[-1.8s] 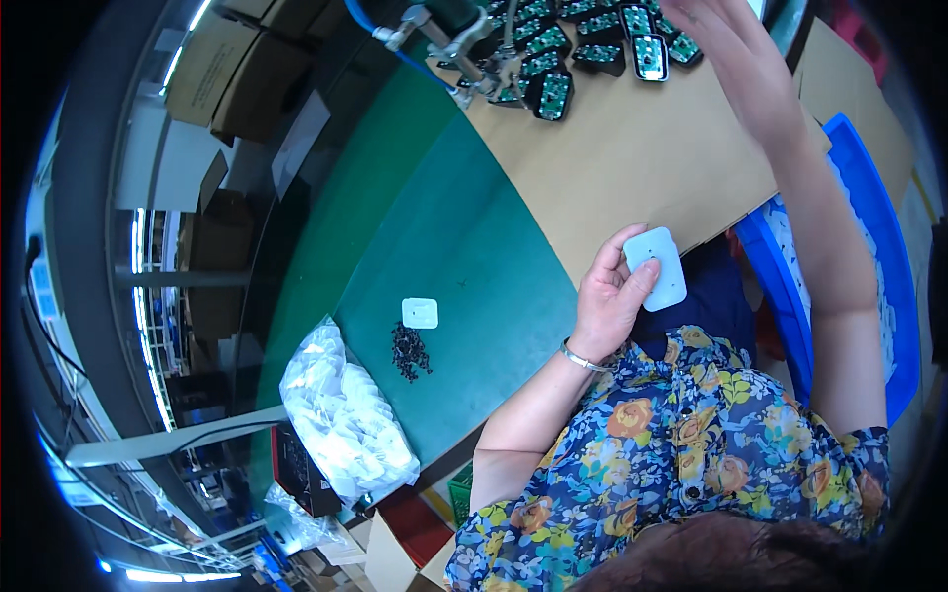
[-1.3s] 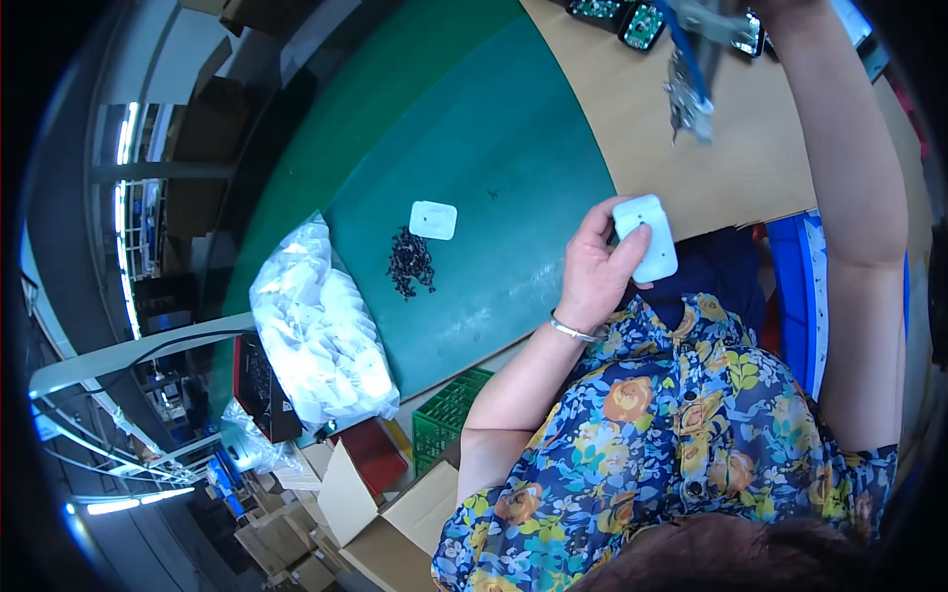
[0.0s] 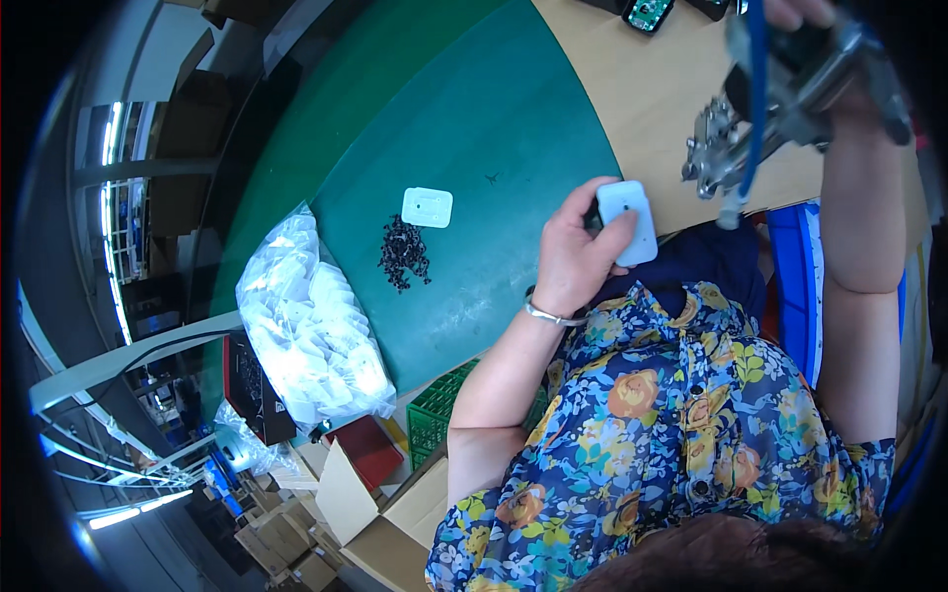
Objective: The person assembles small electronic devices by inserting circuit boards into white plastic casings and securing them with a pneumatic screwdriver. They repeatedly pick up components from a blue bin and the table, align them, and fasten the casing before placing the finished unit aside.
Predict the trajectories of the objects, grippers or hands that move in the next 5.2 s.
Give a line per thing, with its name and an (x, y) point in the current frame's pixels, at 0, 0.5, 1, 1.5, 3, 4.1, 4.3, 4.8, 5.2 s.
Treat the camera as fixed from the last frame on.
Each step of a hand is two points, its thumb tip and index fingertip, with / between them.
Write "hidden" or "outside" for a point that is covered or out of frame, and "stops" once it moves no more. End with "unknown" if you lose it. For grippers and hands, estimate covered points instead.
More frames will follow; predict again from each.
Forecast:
green pneumatic screwdriver: (797, 62) (826, 78) (824, 79) (806, 93) (859, 80) (835, 54) hidden hidden hidden
assembled device with white cover: (627, 222) (658, 199) (672, 191) (662, 190) (661, 190) (614, 155) (470, 119) (450, 138) (412, 119)
left hand: (634, 213)/(622, 184) (649, 190)/(649, 169) (665, 179)/(667, 162) (659, 184)/(649, 162) (643, 184)/(639, 155) (607, 148)/(593, 119) (455, 126)/(439, 107) (453, 153)/(418, 125) (656, 152)/(651, 116)

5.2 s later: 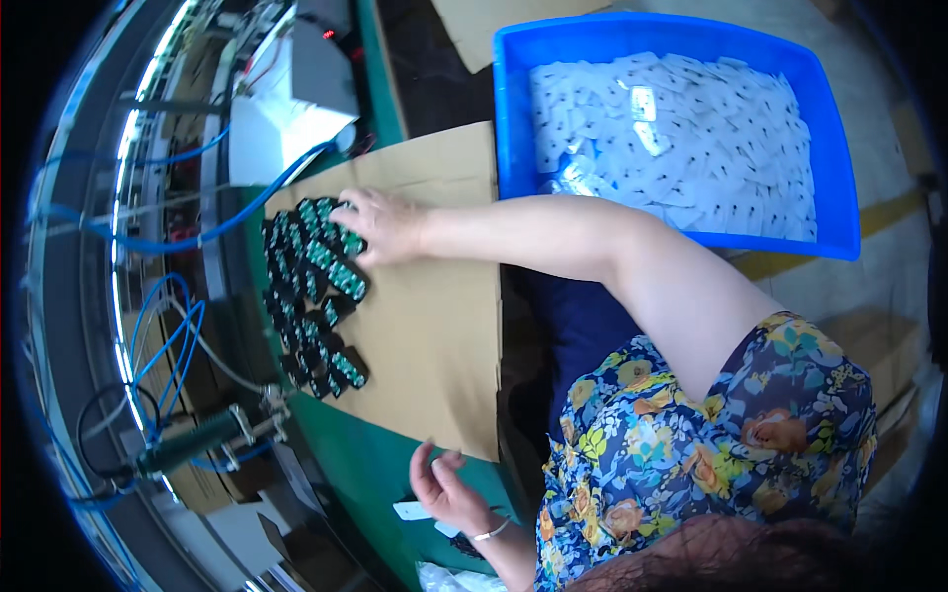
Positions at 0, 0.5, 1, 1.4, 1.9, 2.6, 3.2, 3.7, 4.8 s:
black housing with circuit board: (348, 237) (546, 345) (538, 370) (564, 356) (529, 379) (488, 353) stops
white plastic cover: hidden hidden hidden hidden (556, 339) (490, 335) (486, 339) (484, 340) hidden
left hand: (431, 463)/(418, 445) (505, 325)/(544, 298) (493, 355)/(525, 326) (526, 335)/(551, 299) (501, 366)/(532, 336) (509, 358)/(461, 348) (522, 362)/(469, 353) (521, 365)/(468, 352) (521, 368)/(464, 360)
right hand: (365, 265)/(340, 223) (677, 217)/(686, 162) (734, 167)/(748, 145) (706, 180)/(698, 149) (571, 343)/(532, 312) (530, 327)/(482, 303) (530, 358)/(483, 310) (529, 372)/(483, 309) (518, 393)/(481, 321)

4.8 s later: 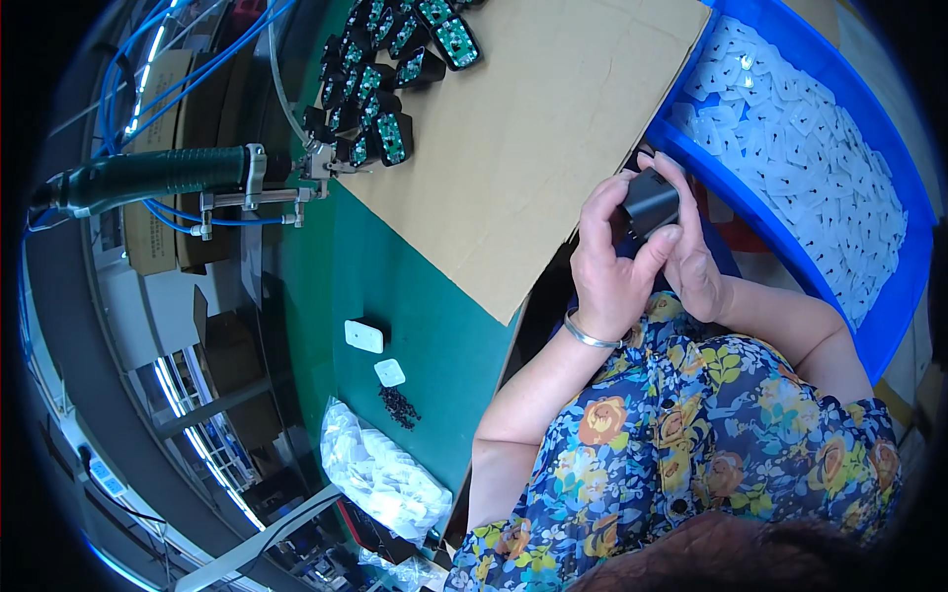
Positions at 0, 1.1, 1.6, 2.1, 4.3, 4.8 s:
green pneumatic screwdriver: (190, 170) (294, 121) (317, 158) (344, 136) (454, 47) (476, 66)
black housing with circuit board: (649, 203) (504, 285) (536, 278) (531, 277) (511, 273) (513, 265)
white plastic cover: hidden (517, 263) (553, 262) (549, 260) (533, 255) (534, 248)
left hand: (670, 236)/(623, 186) (516, 266)/(490, 229) (549, 261)/(545, 232) (543, 257)/(543, 229) (516, 271)/(522, 231) (525, 266)/(513, 227)
right hand: (708, 261)/(661, 159) (134, 108)/(132, 71) (129, 125)/(137, 107) (141, 108)/(149, 95) (169, 111)/(170, 112) (152, 116)/(157, 124)

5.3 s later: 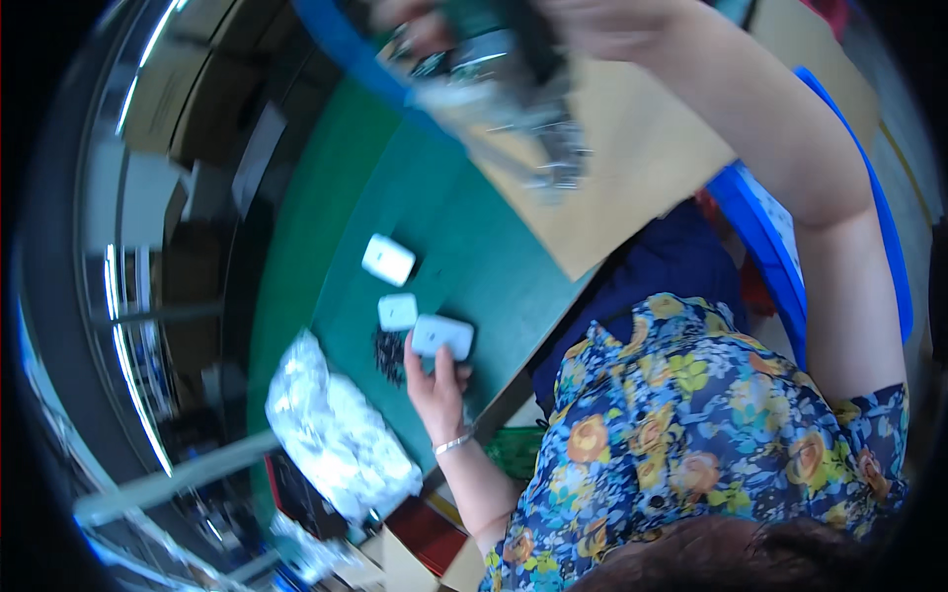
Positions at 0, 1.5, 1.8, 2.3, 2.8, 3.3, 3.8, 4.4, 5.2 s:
green pneumatic screwdriver: (496, 44) (256, 5) stops
white plastic cover: (441, 337) hidden hidden (392, 280) stops
black housing with circuit board: (528, 89) (528, 89) (528, 89) (528, 89) outside (643, 82) (655, 178) (707, 173) (703, 181)
white plastic cover: hidden hidden hidden (748, 268) (708, 177) (711, 190) (699, 220) (695, 211) (694, 225)
left hand: (446, 351)/(423, 334) (727, 322)/(745, 307) (727, 319)/(739, 310) (757, 259)/(757, 251) (550, 34)/(504, 3) (619, 123)/(594, 77) (644, 215)/(619, 166) (679, 225)/(664, 164) (681, 252)/(672, 175)
right hand: (364, 4)/outside (752, 363)/(768, 351) (758, 357)/(767, 351) (777, 230)/(734, 210) (745, 126)/(669, 106) (746, 140)/(678, 117) (738, 172)/(674, 152) (747, 187)/(678, 147) (753, 205)/(679, 155)

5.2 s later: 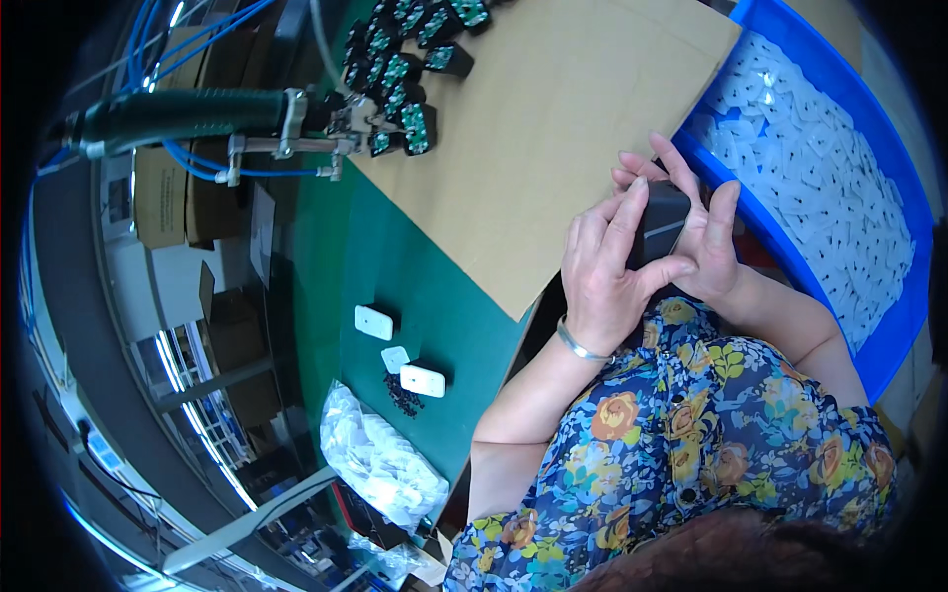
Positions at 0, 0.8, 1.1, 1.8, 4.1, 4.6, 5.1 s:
green pneumatic screwdriver: (215, 114) (324, 97) (431, 99) (465, 110) (483, 91) (486, 110) (420, 75)
black housing with circuit board: (658, 225) (597, 254) (575, 265) (569, 272) (551, 257) (552, 249) hidden
white plastic cover: (684, 222) (540, 289) (562, 281) (549, 292) (528, 283) (525, 280) (466, 379)
left hand: (679, 254)/(641, 186) (587, 261)/(567, 221) (603, 256)/(586, 213) (598, 261)/(581, 214) (559, 246)/(552, 210) (558, 240)/(552, 205) (527, 332)/(493, 294)

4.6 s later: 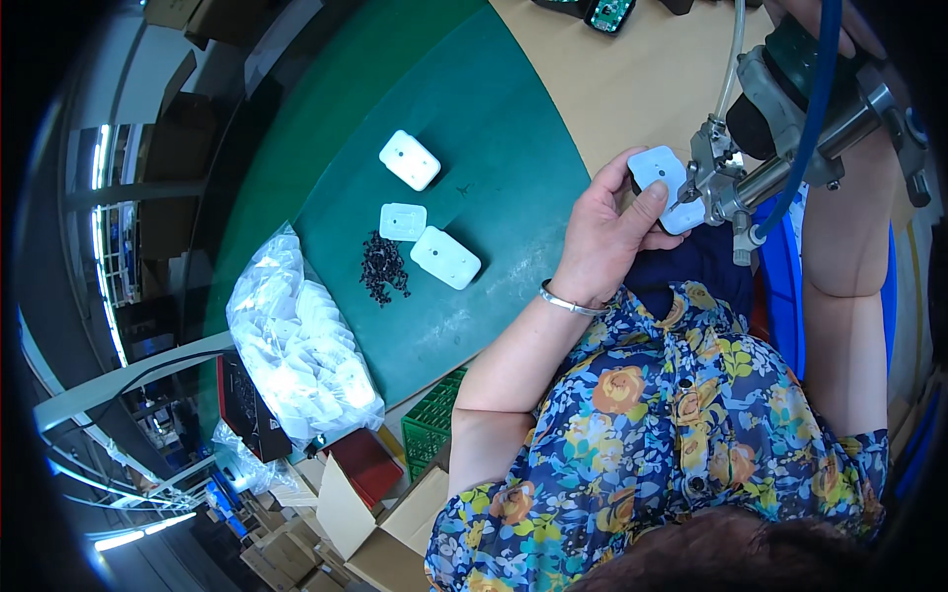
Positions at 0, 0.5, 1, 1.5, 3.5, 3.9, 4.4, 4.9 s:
green pneumatic screwdriver: (803, 71) (811, 31) hidden hidden hidden hidden hidden hidden
white plastic cover: (667, 189) (547, 258) (418, 345) (445, 332) stops
black housing with circuit board: hidden hidden hidden outside (787, 318) (752, 270) (784, 207) (787, 225)
white plastic cover: hidden hidden hidden hidden (800, 310) (770, 248) (793, 228) (805, 237)
left hand: (656, 184)/(652, 156) (568, 254)/(547, 201) (405, 352)/(375, 338) (556, 286)/(521, 243) (800, 291)/(789, 293) (756, 243)/(751, 249) (776, 249)/(791, 170) (778, 263)/(798, 196)

